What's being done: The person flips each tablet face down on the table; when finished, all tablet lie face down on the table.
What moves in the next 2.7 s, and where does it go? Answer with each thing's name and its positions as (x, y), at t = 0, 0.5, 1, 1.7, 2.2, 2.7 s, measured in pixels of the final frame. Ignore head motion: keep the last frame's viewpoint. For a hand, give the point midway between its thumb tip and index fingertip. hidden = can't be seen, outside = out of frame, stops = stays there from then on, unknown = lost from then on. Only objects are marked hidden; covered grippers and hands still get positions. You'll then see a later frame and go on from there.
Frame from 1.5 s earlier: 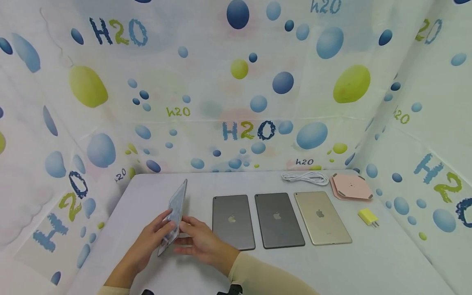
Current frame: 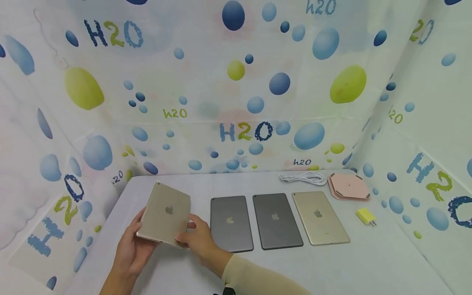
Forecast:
gold tablet with white front: (165, 215) (170, 222) (173, 226) (175, 227) stops
left hand: (140, 214) (146, 223) (147, 226) (152, 225) stops
right hand: (175, 227) (177, 231) (183, 233) stops

